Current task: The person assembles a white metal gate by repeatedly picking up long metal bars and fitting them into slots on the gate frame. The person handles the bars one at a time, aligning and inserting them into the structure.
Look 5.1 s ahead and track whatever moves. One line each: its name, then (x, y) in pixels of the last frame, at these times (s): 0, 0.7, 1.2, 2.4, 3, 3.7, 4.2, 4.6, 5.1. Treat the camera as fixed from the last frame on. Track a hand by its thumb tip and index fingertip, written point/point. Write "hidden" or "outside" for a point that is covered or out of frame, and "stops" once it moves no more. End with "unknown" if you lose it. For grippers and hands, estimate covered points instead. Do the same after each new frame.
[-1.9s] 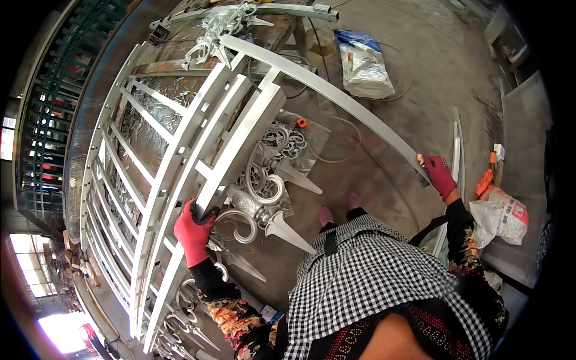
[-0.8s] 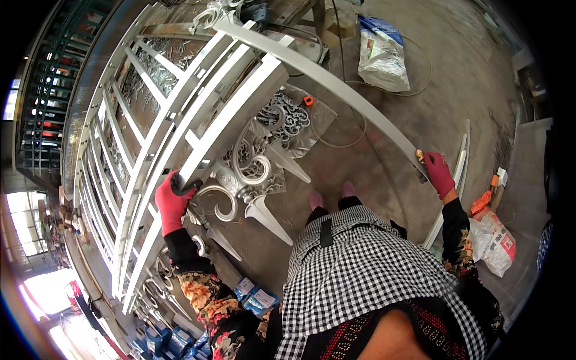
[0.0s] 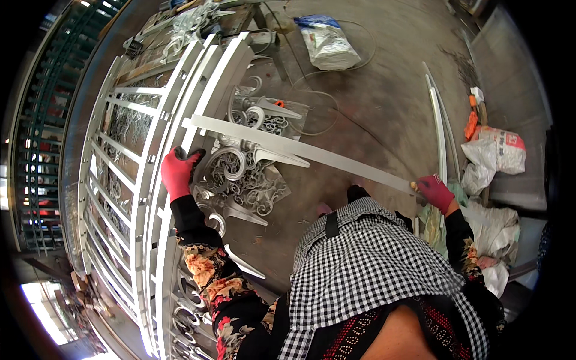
long white metal bar: (315, 154) (335, 167) (339, 162) (334, 182) (343, 163) (323, 174) (319, 167) (318, 163) (320, 171)
white slotted metal rail: (180, 162) (179, 170) (183, 166) (187, 164) (192, 160) (192, 149) (187, 161) (183, 146) (183, 146)
white slotted metal rail: (146, 171) (146, 171) (146, 171) (146, 171) (146, 171) (146, 171) (146, 171) (150, 164) (161, 162)
left hand: (199, 153)/(180, 151) (196, 155)/(181, 152) (195, 152)/(180, 156) (185, 143)/(172, 149) (197, 145)/(174, 145) (197, 150)/(179, 149) (205, 159)/(185, 155) (160, 136)/(143, 131) (168, 151)/(156, 145)
right hand: (417, 184)/(415, 189) (435, 183)/(427, 176) (433, 186)/(423, 176) (415, 219)/(411, 213) (429, 193)/(426, 191) (415, 210)/(409, 202) (409, 203)/(408, 198) (409, 195)/(409, 193) (403, 201)/(403, 199)

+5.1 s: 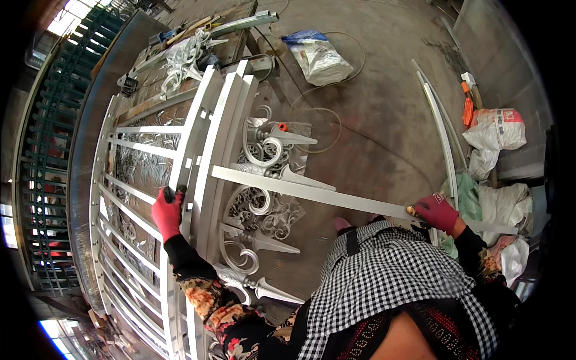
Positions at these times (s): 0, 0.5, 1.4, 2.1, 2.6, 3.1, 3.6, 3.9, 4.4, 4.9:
long white metal bar: (333, 197) (335, 200) (328, 195) (331, 192) (333, 191) (345, 195) (346, 187) (341, 197) (334, 182) (330, 177)
white slotted metal rail: (202, 189) (202, 189) (202, 189) (202, 189) (200, 211) (217, 210) (224, 208) (214, 220) (221, 219) (219, 218)
white slotted metal rail: (173, 202) (179, 207) (184, 213) (188, 205) (184, 225) (184, 225) (184, 225) (184, 225) (177, 237) (174, 228)
left hand: (180, 193)/(166, 188) (186, 200)/(173, 190) (200, 200)/(185, 191) (215, 195)/(191, 191) (219, 195)/(193, 182) (226, 192)/(204, 186) (233, 190)/(215, 181) (233, 193)/(215, 184) (203, 183)/(181, 175) (202, 181)/(192, 180)
right hand: (417, 214)/(417, 212) (419, 213)/(420, 213) (417, 215)/(422, 211) (424, 218)/(427, 214) (428, 214)/(432, 214) (434, 216)/(435, 216) (433, 207)/(433, 208) (433, 227)/(427, 221) (410, 203)/(418, 215) (408, 198)/(414, 209)

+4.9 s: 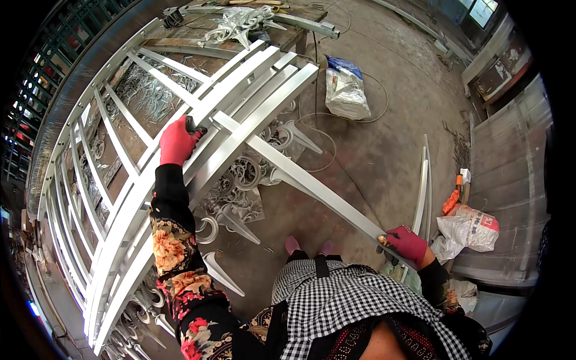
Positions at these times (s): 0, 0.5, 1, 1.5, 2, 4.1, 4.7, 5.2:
long white metal bar: (320, 189) (316, 186) (316, 191) (310, 186) (303, 179) (271, 175) (284, 164) (289, 168)
white slotted metal rail: (200, 175) (198, 172) (205, 172) (201, 165) (197, 168) (180, 160) (196, 158) (187, 155)
white slotted metal rail: (160, 157) (162, 158) (173, 152) (171, 149) (164, 153) (157, 121) (160, 126) (158, 133)
left hand: (201, 133)/(191, 127) (207, 132)/(196, 127) (196, 127)/(194, 130) (194, 122)/(191, 126) (192, 117)/(190, 123) (170, 107)/(166, 107) (196, 118)/(190, 108) (199, 125)/(191, 99)
right hand: (382, 237)/(382, 250) (379, 232)/(379, 247) (382, 242)/(382, 251) (376, 238)/(378, 245) (380, 235)/(384, 233) (348, 221)/(351, 225) (347, 212)/(349, 199) (346, 216)/(346, 200)

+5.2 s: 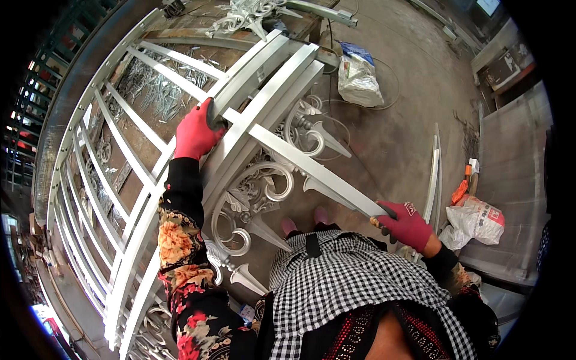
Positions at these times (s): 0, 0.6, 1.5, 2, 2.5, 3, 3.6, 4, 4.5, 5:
long white metal bar: (320, 172) (314, 171) (309, 168) (312, 174) (309, 177) (303, 164) (302, 163) (304, 167) (311, 172) (308, 173)
white slotted metal rail: (212, 162) (210, 154) (205, 151) (212, 158) (212, 158) (204, 157) (205, 159) (196, 167) (206, 165) (207, 153)
white slotted metal rail: (183, 148) (179, 141) (177, 138) (182, 142) (182, 142) (165, 147) (169, 154) (164, 164) (175, 157) (172, 138)
left hand: (221, 125)/(210, 96) (213, 119)/(206, 97) (206, 118)/(196, 104) (209, 124)/(201, 109) (209, 123)/(200, 110) (202, 113)/(192, 104) (211, 112)/(196, 105) (232, 128)/(217, 134) (210, 134)/(193, 119) (202, 125)/(187, 116)
right hand: (376, 223)/(375, 205) (374, 219)/(373, 204) (373, 218)/(375, 201) (376, 224)/(376, 203) (367, 224)/(368, 211) (362, 213)/(368, 212) (359, 208)/(364, 210) (361, 216)/(364, 212) (362, 223)/(366, 218) (365, 224)/(366, 220)

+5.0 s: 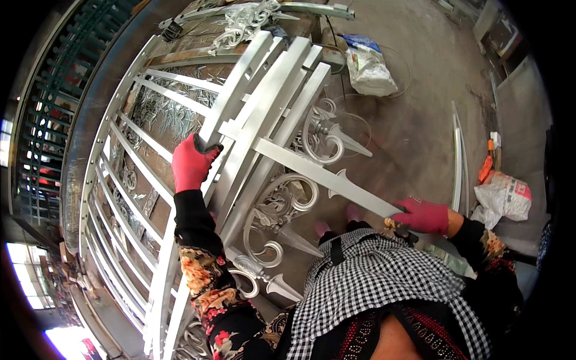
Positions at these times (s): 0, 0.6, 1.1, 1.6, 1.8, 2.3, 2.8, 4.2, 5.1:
long white metal bar: (328, 179) (319, 196) (317, 211) (320, 212) (321, 210) (317, 212) (326, 199) (333, 184) (330, 170)
white slotted metal rail: (227, 175) (222, 173) (230, 165) (233, 168) (236, 168) (231, 169) (238, 177) (241, 190) (224, 179)
white slotted metal rail: (191, 166) (185, 158) (195, 142) (184, 144) (187, 144) (191, 147) (203, 160) (196, 183) (193, 175)
left hand: (217, 149)/(201, 143) (205, 146)/(202, 135) (213, 149)/(202, 142) (199, 148)/(195, 142) (202, 148)/(200, 141) (203, 154)/(203, 144) (222, 155)/(208, 145) (228, 159)/(211, 145) (212, 134)/(204, 132)
right hand: (390, 222)/(391, 217) (393, 222)/(384, 231) (387, 229)/(383, 235) (390, 232)/(380, 231) (393, 230)/(383, 234) (391, 233)/(380, 232) (397, 225)/(389, 229) (393, 225)/(390, 224) (371, 206)/(368, 177)

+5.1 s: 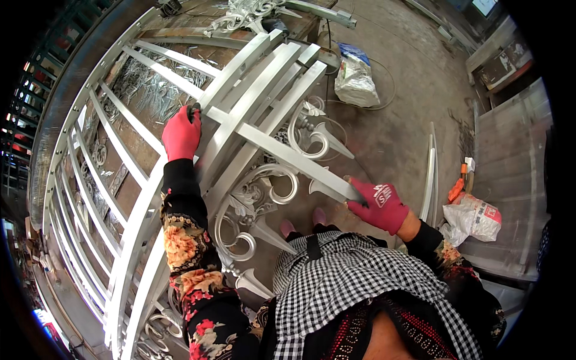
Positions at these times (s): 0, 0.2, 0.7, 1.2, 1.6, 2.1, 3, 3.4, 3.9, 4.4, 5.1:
long white metal bar: (311, 167) (310, 167) (307, 168) (312, 175) (423, 195) (423, 195) (423, 195) (423, 195) (423, 195) (423, 195) hidden
white slotted metal rail: (205, 160) (206, 161) (204, 160) (203, 163) (202, 168) (225, 146) hidden hidden hidden hidden hidden
white slotted metal rail: (171, 153) (174, 148) (171, 145) (169, 149) (162, 159) (191, 125) hidden hidden hidden hidden hidden
long white metal bar: (430, 184) (430, 184) (430, 184) (430, 184) (430, 184) (430, 184) (430, 184) (430, 184) (427, 196) (404, 182) (380, 179)
left hand: (198, 112)/(189, 110) (198, 114)/(191, 109) (195, 110)/(194, 98) (196, 108)/(194, 102) (193, 112)/(190, 103) (194, 113)/(190, 108) (406, 162)/(421, 147) (399, 255)/(397, 253) (350, 265)/(351, 259) (365, 264)/(364, 259) (330, 233)/(325, 228)
right hand: (352, 207)/(351, 178) (354, 199)/(353, 171) (346, 206)/(347, 180) (344, 207)/(343, 186) (277, 134)/(269, 102) (239, 134)/(241, 108) (424, 250)/(423, 258) (387, 245)/(388, 251) (395, 236)/(401, 236) (396, 218)/(389, 219) (365, 251)/(365, 255)

